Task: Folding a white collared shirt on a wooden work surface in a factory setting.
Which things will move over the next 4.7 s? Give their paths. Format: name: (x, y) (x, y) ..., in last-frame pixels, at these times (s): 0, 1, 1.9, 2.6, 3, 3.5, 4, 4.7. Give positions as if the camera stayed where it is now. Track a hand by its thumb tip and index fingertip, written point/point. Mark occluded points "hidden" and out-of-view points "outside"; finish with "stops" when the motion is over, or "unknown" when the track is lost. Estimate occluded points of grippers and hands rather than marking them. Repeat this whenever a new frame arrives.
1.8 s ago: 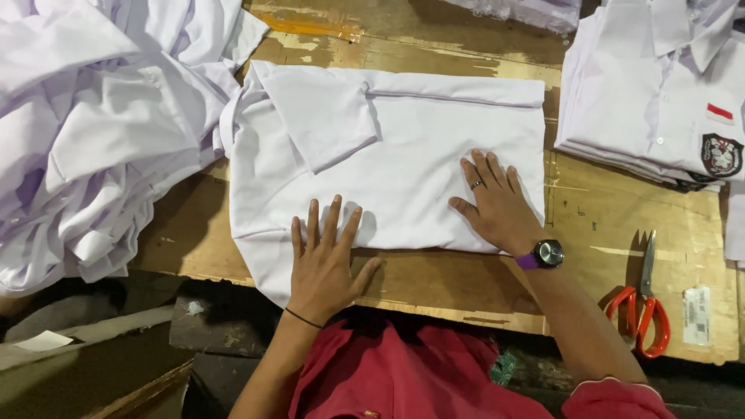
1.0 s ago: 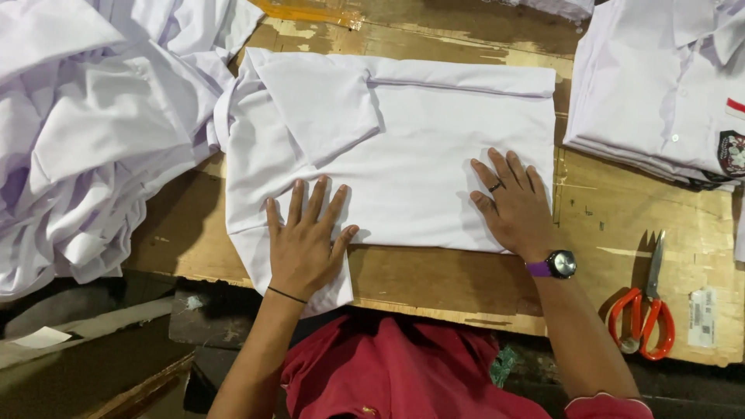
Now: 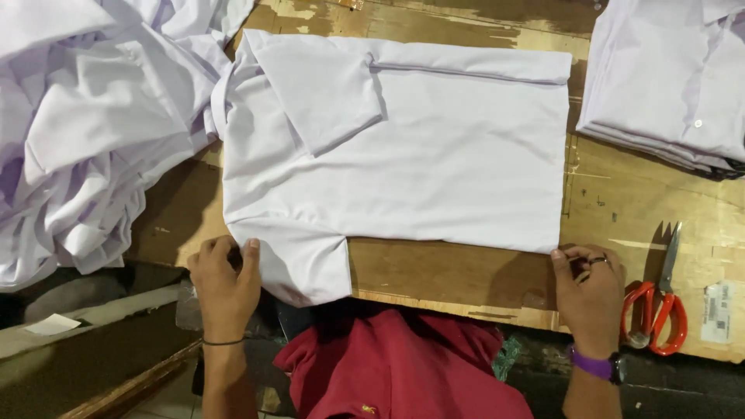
white collared shirt: (390, 147) (391, 133) (397, 116) (395, 121) (393, 120) (390, 123) (393, 157) (403, 156)
left hand: (254, 243)/(242, 259) (239, 208)/(248, 198) (248, 97)/(262, 101) (245, 166)/(238, 166) (236, 161)/(233, 180) (236, 166)/(232, 184) (238, 206)/(237, 223) (233, 210)/(233, 214)
right hand: (555, 252)/(565, 257) (566, 226)/(562, 218) (561, 181)/(561, 175) (553, 183)/(562, 191) (553, 179)/(563, 185) (561, 180)/(566, 204) (571, 212)/(574, 232) (337, 153)/(345, 132)

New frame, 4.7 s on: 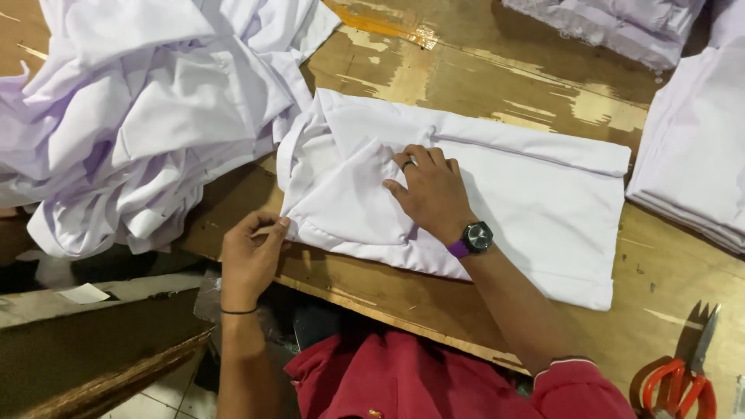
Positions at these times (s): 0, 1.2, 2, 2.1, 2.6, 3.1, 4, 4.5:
left hand: (283, 219)/(281, 222) (339, 80)/(327, 86) (334, 75)/(329, 89) (332, 72)/(333, 84) (396, 130)/(390, 89) (398, 149)/(381, 96) (460, 195)/(473, 166) (471, 257)/(470, 253)
right hand: (389, 181)/(398, 161) (424, 130)/(423, 123) (414, 103)/(423, 109) (413, 106)/(423, 108) (486, 126)/(500, 106) (543, 132)/(572, 111) (546, 213)/(548, 203) (524, 277)/(526, 278)

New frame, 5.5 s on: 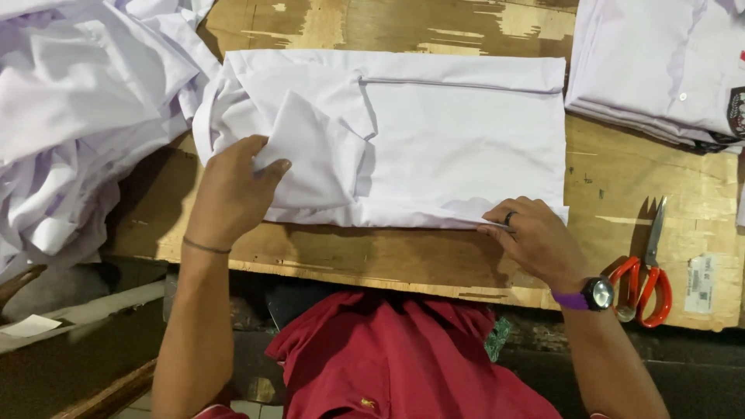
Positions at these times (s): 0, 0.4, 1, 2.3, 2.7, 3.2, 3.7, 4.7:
white collared shirt: (383, 140) (382, 163) (373, 157) (374, 151) (376, 153) (379, 159) (386, 161) (387, 145)
left hand: (285, 165)/(271, 147) (237, 310)/(264, 309) (352, 229)/(345, 191) (380, 264)/(352, 215) (345, 259)/(334, 226) (281, 251)/(246, 221) (254, 287)/(252, 279) (238, 223)/(240, 175)
right hand: (482, 227)/(483, 223) (496, 257)/(492, 241) (475, 229)/(482, 193) (405, 179)/(402, 144) (468, 244)/(467, 225) (528, 273)/(523, 247) (548, 270)/(569, 253) (568, 252)/(562, 244)

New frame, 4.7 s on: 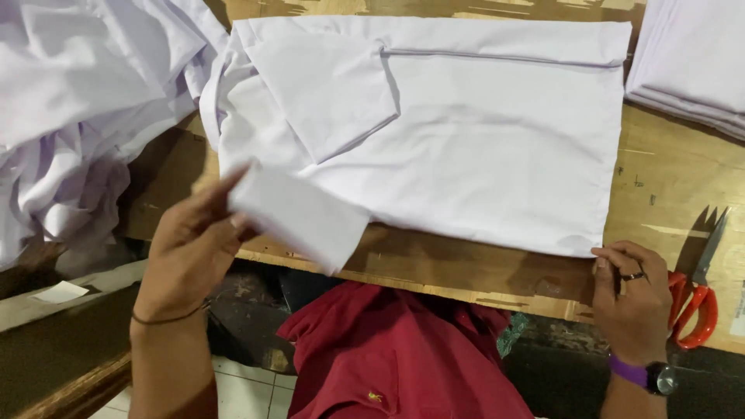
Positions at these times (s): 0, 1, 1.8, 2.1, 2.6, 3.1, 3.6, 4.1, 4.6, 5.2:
white collared shirt: (410, 134) (410, 133) (403, 137) (402, 136) (404, 136) (406, 137) (393, 136) (394, 138) (390, 138) (398, 136)
left hand: (242, 221)/(246, 166) (236, 222)/(237, 231) (248, 172)/(242, 177) (255, 160)/(246, 164) (259, 181)/(242, 167) (239, 219)/(232, 218) (235, 225)/(232, 232) (222, 223)/(226, 234) (252, 232)/(232, 212) (342, 214)/(304, 172)
right hand: (605, 259)/(599, 250) (609, 214)/(614, 208) (604, 220)/(614, 212) (590, 214)/(600, 201) (462, 177)/(462, 165) (313, 128)/(324, 122) (313, 134)/(320, 103) (299, 204)/(300, 151) (347, 209)/(350, 157) (525, 214)/(557, 178)

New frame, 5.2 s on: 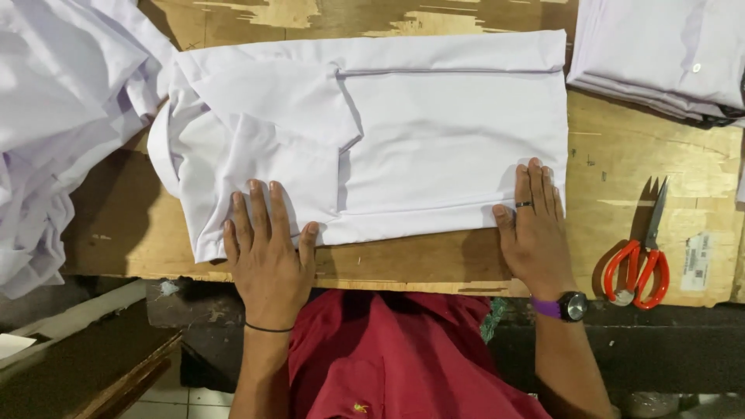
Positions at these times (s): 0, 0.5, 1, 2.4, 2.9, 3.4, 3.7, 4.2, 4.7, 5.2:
left hand: (317, 224)/(274, 185) (315, 231)/(276, 190) (253, 159)/(230, 133) (244, 133)/(241, 130) (241, 129)/(233, 116) (210, 82)/(192, 56) (208, 97)/(194, 63) (211, 95)/(171, 47) (206, 83)/(175, 48) (180, 39)/(170, 32)
right hand: (494, 205)/(520, 168) (491, 209)/(518, 173) (335, 147)/(334, 111) (315, 133)/(330, 138) (323, 131)/(337, 138) (326, 132)/(340, 139) (323, 130)/(339, 138) (325, 130)/(339, 137) (326, 130)/(338, 136) (329, 135)/(338, 139)

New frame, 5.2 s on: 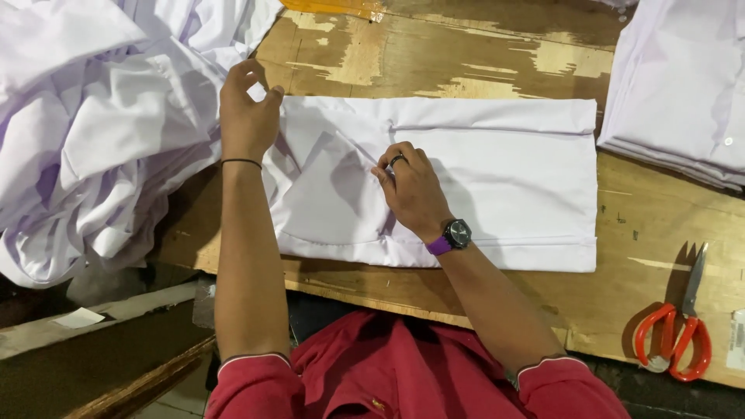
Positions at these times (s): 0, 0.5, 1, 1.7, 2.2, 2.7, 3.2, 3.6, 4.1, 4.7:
left hand: (274, 88)/(268, 83) (255, 89)/(263, 74) (275, 82)/(273, 91) (329, 137)/(310, 100) (338, 156)/(308, 123) (344, 142)/(309, 115) (381, 116)/(353, 87) (380, 116)/(351, 87) (394, 182)/(366, 137) (299, 191)/(278, 160)
right hand: (376, 170)/(383, 174) (376, 169)/(384, 172) (378, 169)/(385, 173) (379, 161)/(390, 166) (399, 169)/(405, 161) (505, 122)/(529, 92) (421, 126)/(438, 90) (523, 106)/(542, 81) (469, 214)/(479, 180) (487, 244)/(494, 249)

